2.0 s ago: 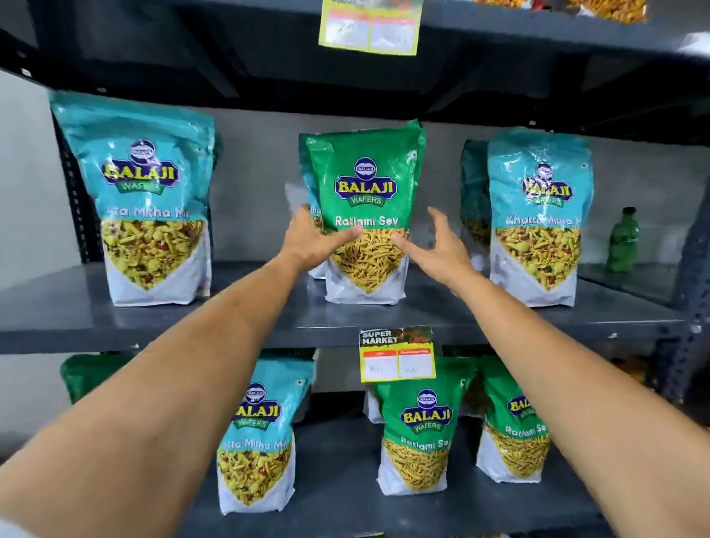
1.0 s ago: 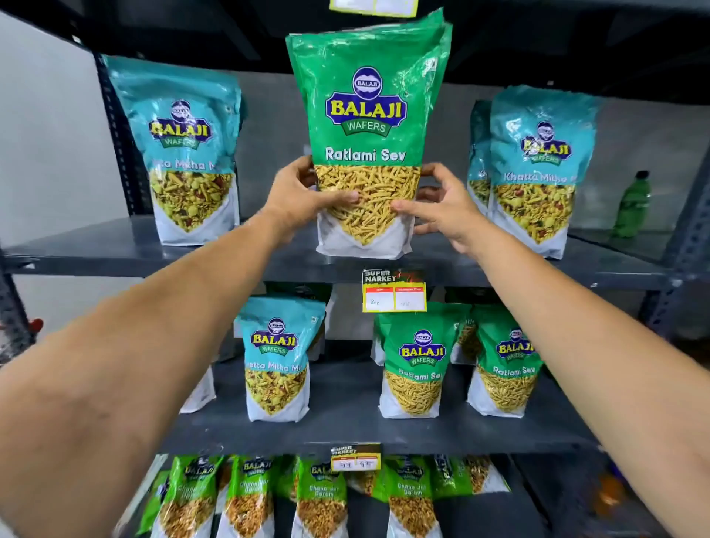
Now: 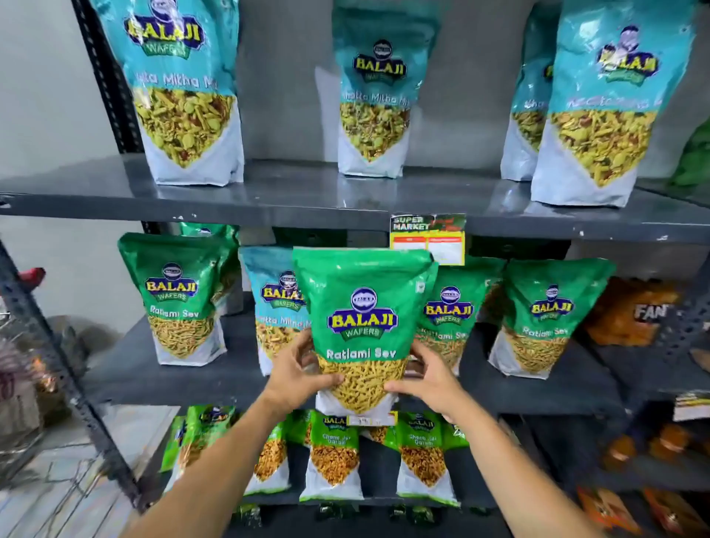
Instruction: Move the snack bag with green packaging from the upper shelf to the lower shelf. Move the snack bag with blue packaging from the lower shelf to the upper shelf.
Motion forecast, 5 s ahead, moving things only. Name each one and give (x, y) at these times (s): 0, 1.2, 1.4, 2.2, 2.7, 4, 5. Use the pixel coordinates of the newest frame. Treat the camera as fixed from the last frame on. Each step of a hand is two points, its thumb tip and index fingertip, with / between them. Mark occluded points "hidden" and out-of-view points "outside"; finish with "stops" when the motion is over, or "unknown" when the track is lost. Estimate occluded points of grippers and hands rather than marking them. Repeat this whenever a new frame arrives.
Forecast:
green Balaji Ratlami Sev bag: (363, 335) (367, 312) stops
blue Balaji Khatta Mitha bag: (277, 308) (277, 308) (289, 305) (274, 316) (235, 349) (455, 75) (423, 92)
left hand: (339, 386)/(328, 340) (286, 331)/(267, 320) (282, 337)/(253, 305) (262, 367)/(246, 335) (217, 420)/(199, 366) (442, 137)/(397, 99) (407, 160)/(375, 121)
right hand: (379, 388)/(395, 340) (318, 354)/(330, 340) (292, 358)/(317, 328) (277, 365)/(304, 330) (247, 411)/(273, 358) (470, 140)/(492, 105) (440, 149)/(448, 133)

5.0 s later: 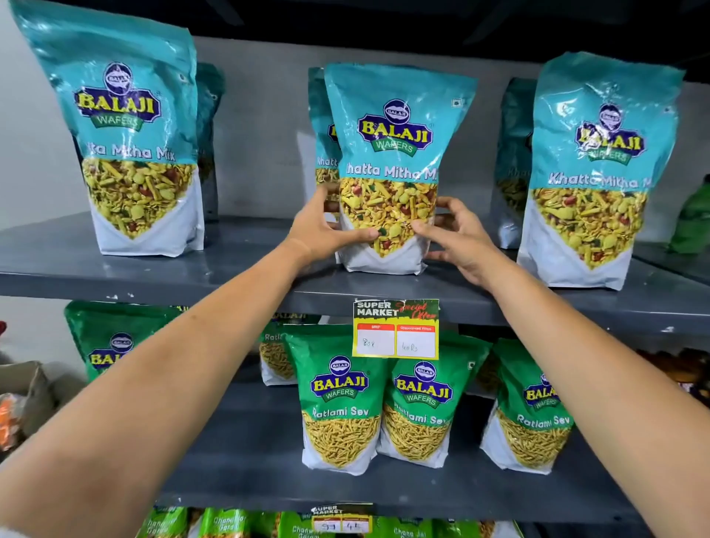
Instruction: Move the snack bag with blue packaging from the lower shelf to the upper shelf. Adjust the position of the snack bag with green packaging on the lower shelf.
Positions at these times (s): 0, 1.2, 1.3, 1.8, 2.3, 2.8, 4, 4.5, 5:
green Balaji Ratlami Sev bag: (339, 396) (339, 396) (339, 396) (342, 389) (334, 390) (297, 389) (266, 379) stops
blue Balaji Khatta Mitha bag: (392, 166) (356, 228) stops
green Balaji Ratlami Sev bag: (113, 346) (113, 346) (113, 346) (113, 346) (113, 346) (113, 346) (113, 346) (130, 362) (136, 363)
left hand: (376, 235)/(345, 191) (250, 298)/(239, 308) (261, 356)/(251, 362) (340, 464)/(312, 421) (315, 455)/(304, 412) (277, 445)/(272, 405) (112, 419)/(85, 387) (123, 415)/(103, 377) (119, 419)/(105, 376)
right hand: (412, 223)/(423, 205) (511, 319)/(503, 357) (466, 385)/(456, 416) (352, 472)/(374, 443) (341, 464)/(364, 423) (306, 457)/(325, 412) (143, 446)/(186, 400) (154, 421)/(176, 387) (149, 424)/(173, 391)

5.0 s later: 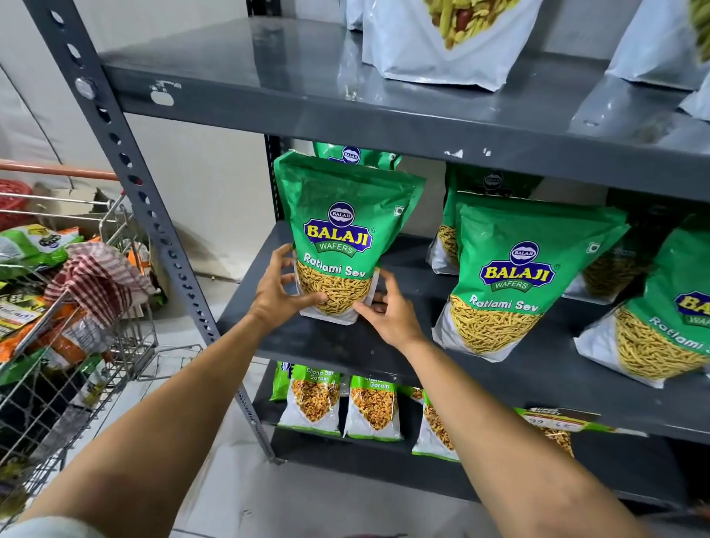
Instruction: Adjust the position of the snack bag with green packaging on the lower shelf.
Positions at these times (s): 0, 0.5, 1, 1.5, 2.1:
left hand: (326, 296)/(297, 249) (364, 321)/(350, 337) (635, 337)/(608, 326) (644, 365)/(613, 322) (660, 369)/(616, 320)
right hand: (354, 305)/(369, 273) (488, 354)/(510, 377) (668, 373)/outside (672, 374)/(689, 339) (682, 376)/(689, 339)

